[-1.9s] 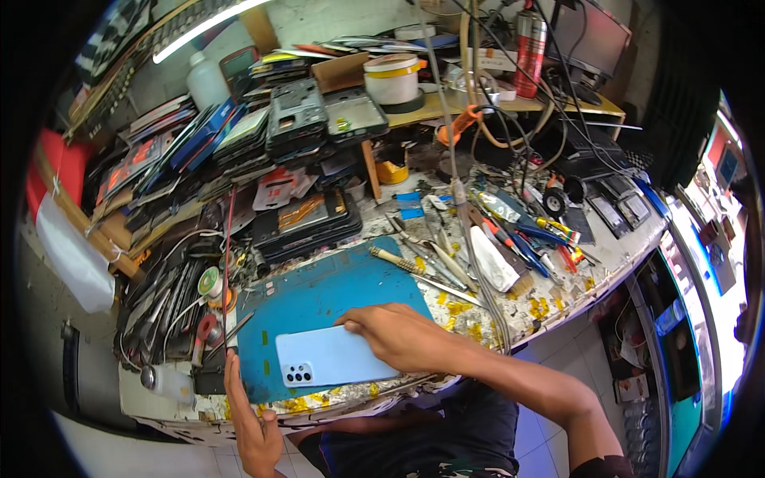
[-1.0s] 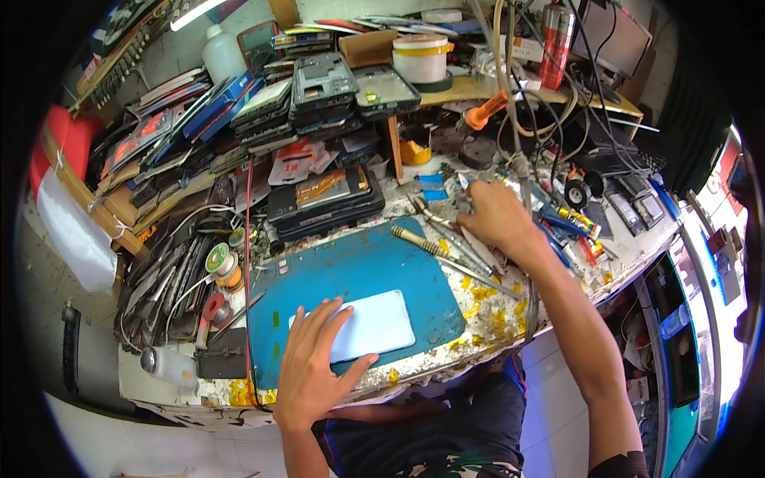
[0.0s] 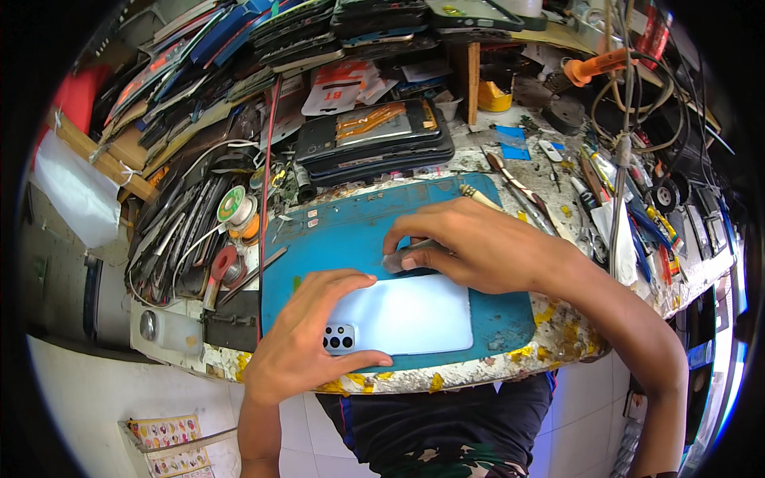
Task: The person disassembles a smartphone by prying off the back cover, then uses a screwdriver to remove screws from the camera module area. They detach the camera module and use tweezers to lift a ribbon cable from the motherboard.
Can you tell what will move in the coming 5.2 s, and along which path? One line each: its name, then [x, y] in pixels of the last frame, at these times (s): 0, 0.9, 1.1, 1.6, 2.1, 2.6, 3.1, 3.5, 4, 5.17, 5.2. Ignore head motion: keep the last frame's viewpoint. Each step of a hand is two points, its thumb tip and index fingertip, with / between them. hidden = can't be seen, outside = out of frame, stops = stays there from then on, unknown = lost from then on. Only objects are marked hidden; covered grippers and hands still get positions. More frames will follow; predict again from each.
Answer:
metal prying knife: [412, 255] [407, 261] [411, 263] [420, 265] [427, 262] [448, 259] [432, 239] [419, 255] [447, 252] [509, 333] [509, 334]
left hand: [388, 361]/[371, 280] [395, 367]/[373, 281] [394, 367]/[376, 285] [391, 369]/[393, 307] [411, 363]/[391, 301] [413, 360]/[387, 305] [412, 361]/[391, 304] [416, 366]/[393, 305] [415, 366]/[393, 306] [409, 363]/[384, 310] [409, 362]/[384, 310]
right hand: [412, 265]/[402, 248] [404, 273]/[393, 257] [415, 274]/[399, 260] [440, 265]/[405, 255] [457, 269]/[412, 255] [475, 271]/[428, 251] [455, 247]/[420, 231] [422, 262]/[403, 249] [444, 267]/[429, 254] [491, 348]/[486, 315] [491, 349]/[486, 317]

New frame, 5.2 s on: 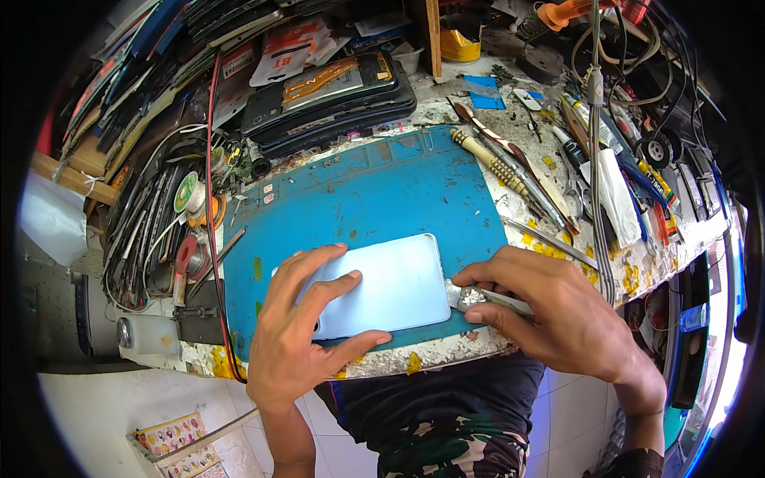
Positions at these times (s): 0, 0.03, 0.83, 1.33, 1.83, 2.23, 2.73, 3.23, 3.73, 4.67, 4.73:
smartphone: [371, 288] [371, 288] [369, 285] [369, 285] [368, 286] [374, 278] [369, 262] [349, 276] stops
light blue phone back cover: [371, 288] [371, 288] [369, 285] [369, 285] [368, 286] [374, 278] [369, 262] [349, 276] stops
metal prying knife: [493, 299] [493, 299] [496, 300] [497, 304] [492, 327] [480, 367] [509, 301] [453, 209] [396, 179] [454, 234] [456, 238]
left hand: [385, 337]/[351, 281] [385, 337]/[351, 281] [383, 334]/[354, 280] [382, 334]/[353, 278] [381, 336]/[353, 277] [381, 330]/[353, 269] [408, 282]/[382, 201] [402, 244]/[341, 195] [404, 245]/[338, 201] [402, 269]/[337, 188] [392, 296]/[329, 192]
right hand: [473, 317]/[465, 279] [473, 318]/[465, 281] [484, 316]/[465, 289] [478, 320]/[459, 295] [473, 340]/[466, 316] [467, 380]/[462, 329] [489, 310]/[494, 257] [443, 220]/[440, 188] [403, 187]/[386, 164] [438, 240]/[430, 209] [436, 248]/[434, 216]

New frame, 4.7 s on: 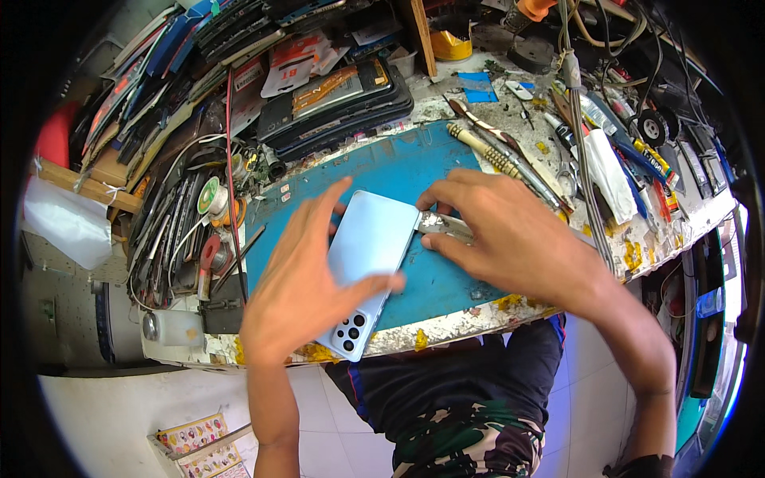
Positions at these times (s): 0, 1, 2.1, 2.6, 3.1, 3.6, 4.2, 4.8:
smartphone: [362, 270] [391, 255] [391, 258] [390, 256] [391, 256] [383, 255] [389, 255] [389, 255]
light blue phone back cover: [362, 270] [389, 257] [390, 256] [389, 256] [389, 256] [382, 257] [356, 261] [312, 281]
metal prying knife: [457, 227] [442, 192] [457, 254] [466, 274] [477, 313] [475, 325] [491, 299] [475, 219]
left hand: [401, 284]/[340, 193] [406, 346]/[381, 193] [392, 341]/[392, 189] [388, 337]/[403, 197] [387, 336]/[421, 217] [362, 364]/[419, 278] [367, 362]/[387, 284] [343, 352]/[264, 299]
right hand: [439, 237]/[436, 209] [424, 195]/[418, 177] [448, 259]/[439, 235] [463, 289]/[454, 263] [471, 325]/[458, 301] [466, 333]/[455, 309] [483, 308]/[482, 279] [474, 237]/[472, 195]

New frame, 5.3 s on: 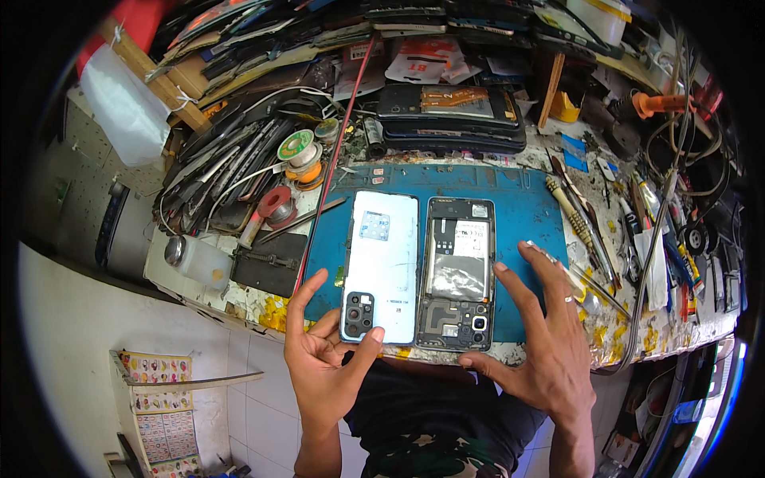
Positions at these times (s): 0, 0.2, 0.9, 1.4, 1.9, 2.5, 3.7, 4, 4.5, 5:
smartphone: [458, 272] [458, 272] [451, 261] [443, 272] [450, 259] stops
light blue phone back cover: [381, 268] [374, 259] [359, 251] [331, 248] [485, 303] [508, 348] [500, 351] [495, 353] [477, 356] [449, 357]
left hand: [379, 332]/[321, 273] [374, 328]/[318, 276] [375, 332]/[322, 296] [329, 349]/[282, 313] [406, 368]/[372, 315] [416, 375]/[404, 338] [452, 371]/[451, 349] [448, 378]/[436, 366] [429, 371]/[422, 373] [426, 390]/[410, 400]
right hand: [467, 359]/[502, 266] [471, 354]/[505, 261] [420, 338]/[420, 278] [413, 351]/[411, 282] [478, 354]/[466, 364] [571, 356]/[576, 330] [475, 425]/[471, 403] [471, 425]/[469, 403] [469, 429]/[464, 412] [530, 413]/[480, 425]

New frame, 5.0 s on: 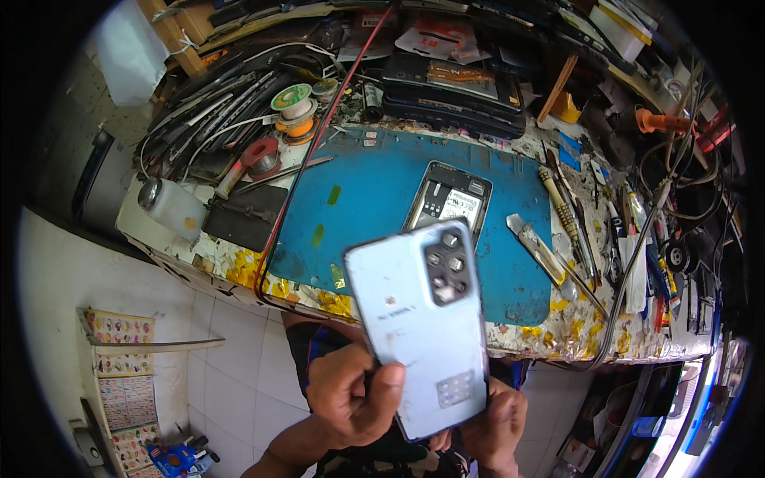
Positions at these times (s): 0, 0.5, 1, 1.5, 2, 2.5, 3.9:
light blue phone back cover: [424, 331] [398, 322] [435, 336] [424, 348] [435, 348] [455, 343] [344, 359]
left hand: [400, 362]/[380, 373] [360, 367]/[361, 357] [390, 373]/[392, 363] [373, 346]/[376, 375] [391, 361]/[388, 376] [425, 377]/[413, 359] [325, 357]/[314, 329]
right hand: [505, 399]/[449, 408] [433, 421]/[424, 410] [458, 411]/[459, 389] [467, 406]/[456, 392] [470, 404]/[461, 387] [472, 394]/[472, 377] [545, 382]/[545, 381]

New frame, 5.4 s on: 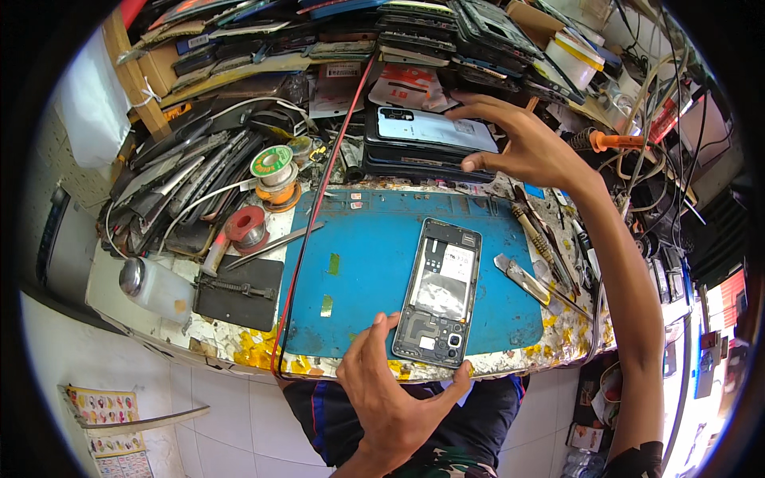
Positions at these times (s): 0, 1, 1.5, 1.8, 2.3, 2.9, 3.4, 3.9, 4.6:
smartphone: [439, 293] [390, 283] [413, 271] [397, 299] [401, 292] [434, 284] [439, 289] [435, 290] [419, 285]
metal prying knife: [524, 281] [524, 281] [524, 281] [524, 281] [526, 279] [543, 273] [543, 273] [543, 273] hidden
cream-handled screwdriver: [540, 244] [540, 244] [540, 244] [535, 237] [542, 242] [546, 241] [567, 216] [596, 257] [510, 220]
left hand: [461, 367]/[379, 317] [441, 409]/[352, 301] [407, 312]/[390, 251] [390, 314]/[391, 284] [394, 327]/[394, 256] [412, 334]/[429, 249] [417, 337]/[430, 258] [423, 332]/[434, 258] [416, 333]/[421, 268]
right hand: [465, 182]/[451, 118] [384, 349]/[423, 216] [526, 292]/[518, 263] [556, 265]/[555, 249] [530, 291]/[534, 274] [559, 261]/[561, 253] [571, 237]/[574, 232] [578, 291]/[591, 277] [484, 258]/[531, 134]

